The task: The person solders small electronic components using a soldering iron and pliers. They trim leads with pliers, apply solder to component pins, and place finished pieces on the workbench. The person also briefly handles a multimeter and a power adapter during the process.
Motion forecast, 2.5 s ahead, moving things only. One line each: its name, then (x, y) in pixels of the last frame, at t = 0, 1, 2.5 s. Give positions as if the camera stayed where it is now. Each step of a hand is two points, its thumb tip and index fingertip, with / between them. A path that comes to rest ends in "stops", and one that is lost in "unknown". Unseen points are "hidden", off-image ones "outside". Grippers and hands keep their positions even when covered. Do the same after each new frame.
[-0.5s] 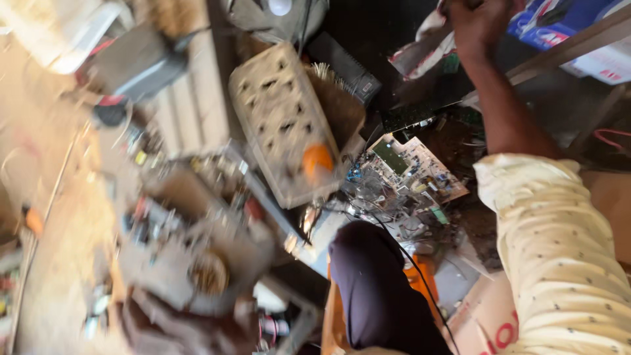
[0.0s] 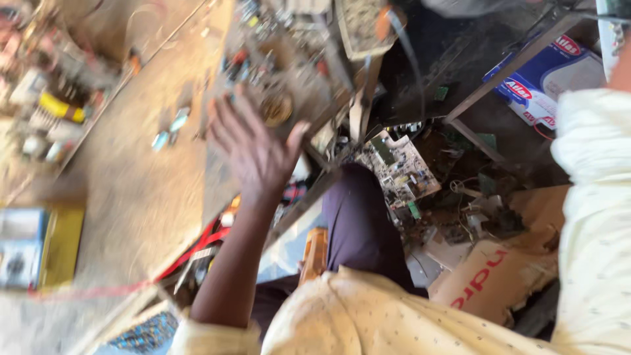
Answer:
red and white cloth tool bag: hidden (172, 166) (148, 224)
left hand: (304, 122)/(235, 90) (61, 246)/(9, 241) outside
right hand: outside (274, 118)/(276, 114) (189, 94)/(173, 90)

